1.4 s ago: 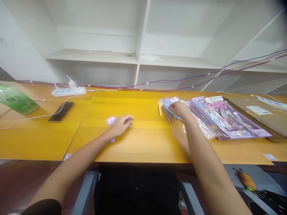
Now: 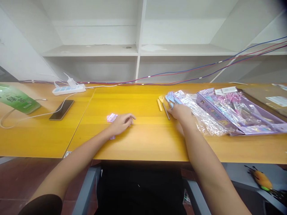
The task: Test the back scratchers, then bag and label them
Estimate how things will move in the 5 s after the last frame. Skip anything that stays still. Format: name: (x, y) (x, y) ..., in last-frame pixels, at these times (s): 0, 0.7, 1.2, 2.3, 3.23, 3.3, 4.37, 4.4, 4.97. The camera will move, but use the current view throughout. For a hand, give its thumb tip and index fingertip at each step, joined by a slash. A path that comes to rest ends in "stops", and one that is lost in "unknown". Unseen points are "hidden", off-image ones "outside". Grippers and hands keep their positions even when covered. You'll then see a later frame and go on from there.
blue telescopic back scratcher: (172, 105) (169, 104) (163, 102) (147, 116) (150, 110) stops
left hand: (131, 120)/(135, 120) (131, 121)/(134, 121) (131, 121)/(135, 122) (137, 124)/(132, 126) (133, 119)/(131, 122) stops
right hand: (170, 109)/(174, 110) (167, 108)/(169, 110) (161, 106)/(163, 111) (140, 118)/(139, 119) (168, 96)/(162, 101) stops

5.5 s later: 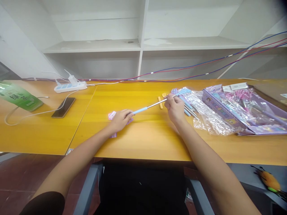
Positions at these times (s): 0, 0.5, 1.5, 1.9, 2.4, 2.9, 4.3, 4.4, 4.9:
blue telescopic back scratcher: (152, 106) (150, 107) (142, 108) (141, 111) (140, 113) (137, 118) (157, 98) (156, 95) (154, 97)
left hand: (133, 114)/(133, 118) (132, 114)/(132, 120) (128, 111)/(129, 110) (130, 115)/(131, 112) (132, 118)/(133, 113) (136, 120)/(136, 120) (110, 99)/(111, 100) stops
right hand: (169, 94)/(164, 99) (161, 98)/(159, 102) (158, 101)/(158, 106) (154, 108)/(152, 108) (150, 111)/(149, 111) (142, 115)/(143, 117) (223, 93)/(226, 94) (222, 93)/(225, 92) (211, 96)/(212, 95)

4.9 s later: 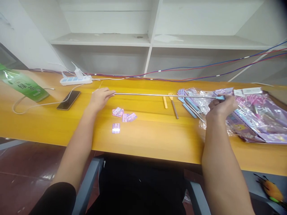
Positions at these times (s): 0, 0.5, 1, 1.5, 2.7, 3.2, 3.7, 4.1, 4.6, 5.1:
blue telescopic back scratcher: (161, 96) (140, 109) (139, 114) (140, 117) (166, 132) (166, 122) (144, 124) (143, 124) (148, 116) (160, 136)
left hand: (114, 94)/(115, 94) (136, 109)/(137, 109) (138, 115)/(137, 115) (142, 119)/(139, 119) (110, 125)/(104, 125) (115, 117)/(110, 118) (142, 125)/(139, 125) (138, 123)/(137, 126) (107, 109)/(108, 112) (99, 120)/(100, 124)
right hand: (221, 98)/(222, 97) (157, 99)/(154, 104) (143, 116)/(141, 113) (141, 117)/(145, 119) (228, 133)/(237, 142) (222, 118)/(233, 127) (147, 125)/(146, 127) (144, 125)/(145, 128) (192, 126)/(189, 127) (225, 148)/(236, 156)

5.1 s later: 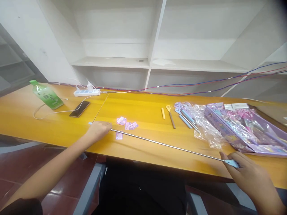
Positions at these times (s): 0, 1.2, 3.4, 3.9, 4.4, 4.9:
blue telescopic back scratcher: (159, 143) (132, 120) (140, 120) (141, 117) (139, 115) (141, 120)
clear plastic sleeve bag: hidden hidden hidden hidden (137, 108) (138, 114)
left hand: (105, 126)/(106, 130) (136, 121)/(135, 123) (140, 121)/(137, 122) (140, 118)/(139, 118) (145, 119)/(146, 116) (144, 120)/(147, 124)
right hand: (219, 157)/(230, 165) (140, 122)/(142, 122) unknown

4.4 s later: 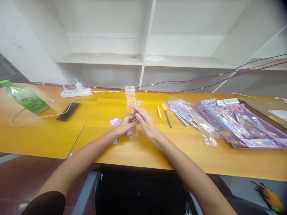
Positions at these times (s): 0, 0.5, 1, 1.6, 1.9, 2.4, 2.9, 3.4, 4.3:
blue telescopic back scratcher: (134, 116) (137, 122) (153, 118) (147, 122) (148, 122) (148, 122) (155, 120) (150, 118) (148, 119)
clear plastic sleeve bag: (131, 109) (133, 116) (130, 116) (125, 116) (126, 116) (126, 117) (125, 113) stops
left hand: (140, 121)/(141, 117) (140, 122)/(143, 125) unknown
right hand: (139, 113)/(133, 110) (139, 114)/(139, 118) (150, 109)/(147, 111) (138, 117)/(140, 119) (138, 119)/(140, 120) (138, 118)/(144, 121) (149, 108)/(152, 113) (147, 118)/(148, 116) (146, 119)/(148, 119)

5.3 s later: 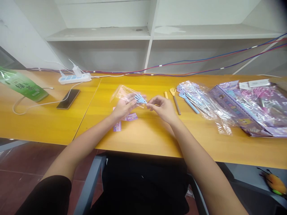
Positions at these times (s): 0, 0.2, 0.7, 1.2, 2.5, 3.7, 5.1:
blue telescopic back scratcher: (150, 105) (150, 106) (148, 107) (145, 107) (129, 98) (131, 98) (128, 91)
clear plastic sleeve bag: (126, 96) (128, 95) (128, 95) (128, 96) (118, 93) (129, 98) (124, 86)
left hand: (139, 100)/(140, 95) (138, 99)/(142, 98) (139, 100)/(143, 101) (141, 104)/(143, 102) (134, 103)/(135, 97) (146, 115)/(144, 110) (142, 105)/(144, 103)
right hand: (145, 105)/(150, 105) (145, 107)/(150, 106) (144, 107)/(152, 106) (142, 108)/(149, 106) (143, 107)/(140, 104) (143, 110)/(144, 106) (141, 109)/(142, 109)

